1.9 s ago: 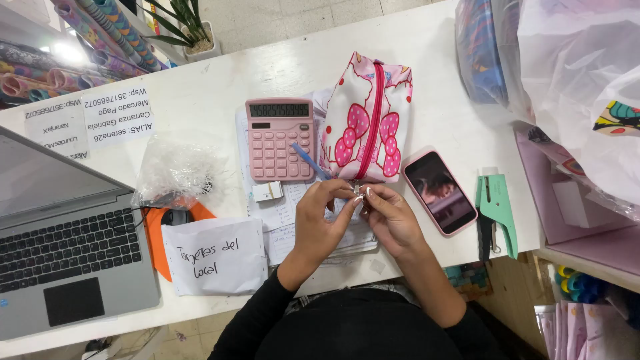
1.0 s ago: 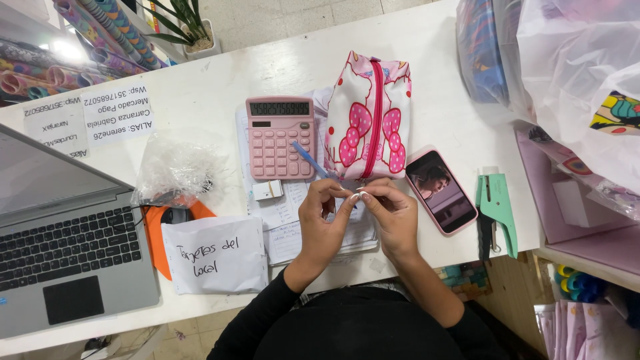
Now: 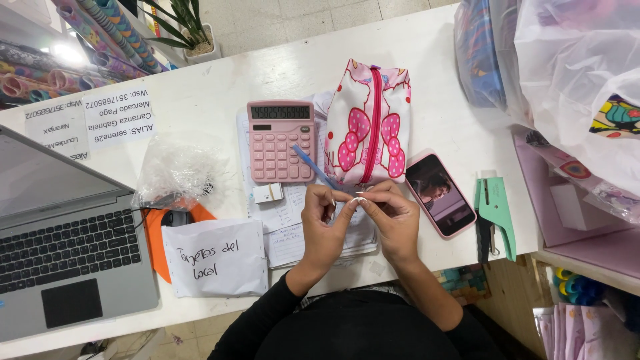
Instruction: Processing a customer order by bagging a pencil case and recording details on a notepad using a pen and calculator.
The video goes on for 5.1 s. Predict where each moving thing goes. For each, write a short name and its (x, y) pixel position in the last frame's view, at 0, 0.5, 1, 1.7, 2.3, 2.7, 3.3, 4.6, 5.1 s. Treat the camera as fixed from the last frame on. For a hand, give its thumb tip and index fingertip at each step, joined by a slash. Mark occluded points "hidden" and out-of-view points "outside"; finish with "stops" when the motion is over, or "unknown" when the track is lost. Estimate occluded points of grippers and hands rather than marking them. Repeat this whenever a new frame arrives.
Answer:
pink and white bow-print pencil case: (368, 124) (370, 125) (370, 126) (371, 126) (375, 128) (371, 133) (267, 241) outside outside
left hand: (354, 198)/(333, 204) (356, 198)/(337, 203) (349, 197)/(334, 204) (354, 197)/(335, 202) (345, 190)/(330, 157) (343, 220)/(330, 186) outside outside outside
right hand: (357, 199)/(360, 191) (361, 198)/(362, 190) (355, 204)/(358, 199) (359, 199)/(362, 195) (360, 194)/(393, 162) (342, 227)/(380, 191) outside/(290, 328) outside outside

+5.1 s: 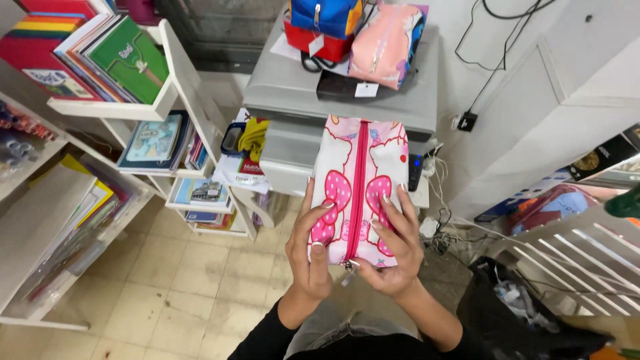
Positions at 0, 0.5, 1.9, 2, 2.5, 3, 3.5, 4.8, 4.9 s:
pink and white bow-print pencil case: (359, 192) (409, 37) (392, 11) (392, 11) (392, 11) hidden hidden hidden hidden
left hand: (315, 245)/(328, 206) (351, 26)/(367, 11) (378, 48)/(397, 26) (385, 70)/(402, 44) (456, 242)/(502, 233) outside unknown
right hand: (356, 261)/(377, 225) (383, 58)/(397, 29) (392, 59)/(397, 40) (395, 83)/(399, 59) (459, 248)/(493, 238) outside outside unknown

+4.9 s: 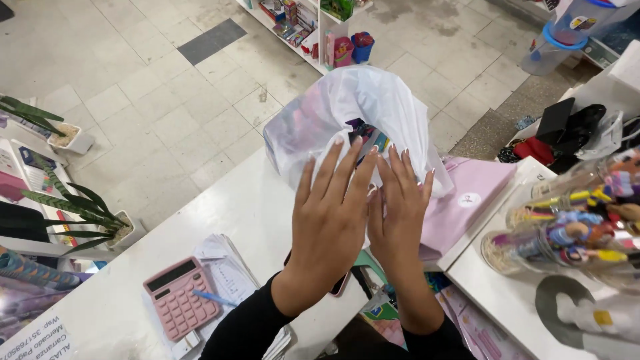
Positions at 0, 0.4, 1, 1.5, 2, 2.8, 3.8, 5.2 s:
cartoon girls print pencil case: (366, 138) (366, 138) (366, 138) (366, 138) (358, 147) (370, 179) (238, 338) (236, 236)
large white plastic bag: (355, 130) (366, 122) (367, 125) (364, 122) (354, 125) (354, 138) (321, 187) (321, 187)
left hand: (368, 188)/(374, 152) (333, 183)/(338, 167) (333, 189)/(339, 193) (338, 162)/(342, 167) (326, 152)/(330, 164) (326, 222)/(302, 175) outside (242, 290)/(225, 275)
right hand: (376, 189)/(375, 157) (353, 192)/(365, 159) (347, 197)/(343, 178) (377, 192)/(358, 166) (372, 202)/(364, 189) (375, 216)/(368, 202) (253, 348)/(261, 311) (250, 281)/(242, 258)

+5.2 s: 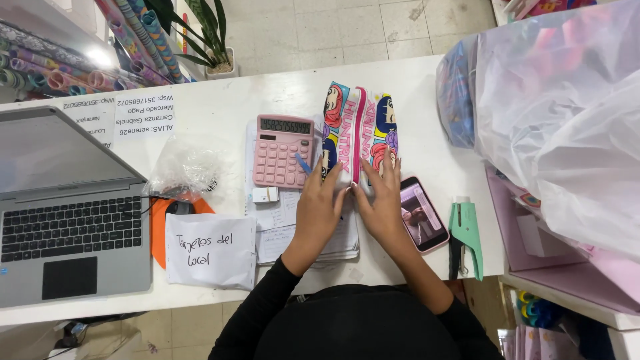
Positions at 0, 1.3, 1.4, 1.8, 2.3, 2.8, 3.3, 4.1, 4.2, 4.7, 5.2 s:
left hand: (346, 190)/(340, 164) (348, 229)/(355, 207) (354, 227)/(361, 207) (367, 221)/(376, 209) (376, 222)/(386, 210) (378, 225)/(388, 212) (360, 227)/(367, 209) (316, 228)/(314, 206) (313, 227)/(311, 205) (292, 226)/(285, 195) (277, 216)/(261, 189)
right hand: (354, 186)/(361, 160) (354, 220)/(363, 191) (360, 220)/(377, 193) (374, 218)/(404, 195) (377, 220)/(396, 203) (376, 226)/(389, 207) (360, 229)/(368, 205) (315, 226)/(314, 201) (312, 227)/(311, 200) (294, 221)/(293, 198) (287, 209)/(284, 191)

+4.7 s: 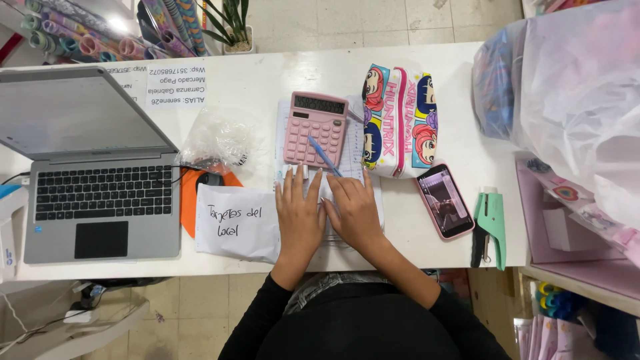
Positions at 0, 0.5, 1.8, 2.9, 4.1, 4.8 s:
banded stack of small white tags: (293, 172) (305, 175) (352, 197) (366, 195) (369, 198) (369, 200)
left hand: (323, 203)/(320, 172) (307, 193)/(294, 164) (346, 209)/(341, 194) (355, 204)/(357, 196) (353, 196)/(365, 192) (351, 194)/(361, 198)
right hand: (325, 198)/(327, 176) (319, 186)/(318, 168) (353, 208)/(353, 185) (359, 199)/(364, 177) (375, 191)/(374, 177) (364, 199)/(375, 193)

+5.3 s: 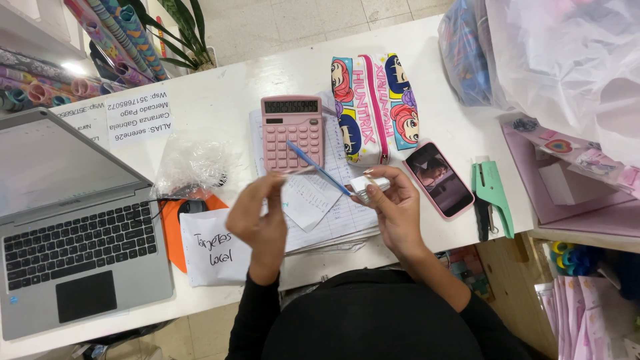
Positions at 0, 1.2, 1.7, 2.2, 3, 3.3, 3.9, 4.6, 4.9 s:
banded stack of small white tags: (369, 186) (329, 190) (343, 192) (345, 187) (349, 188) (344, 187) (344, 183) (280, 179) (277, 182)
left hand: (277, 176)/(284, 178) (322, 180)/(321, 178) (334, 204)/(339, 187) (332, 197)/(336, 182) (339, 199)/(344, 181) (339, 197)/(343, 178) (340, 194)/(342, 174) (302, 201)/(312, 180) (328, 214)/(337, 203)
right hand: (368, 184)/(374, 174) (327, 199)/(331, 173) (339, 195)/(344, 175) (342, 194)/(344, 170) (344, 196)/(350, 167) (345, 197)/(351, 170) (346, 191)/(351, 164) (341, 210)/(339, 189) (348, 192)/(345, 179)

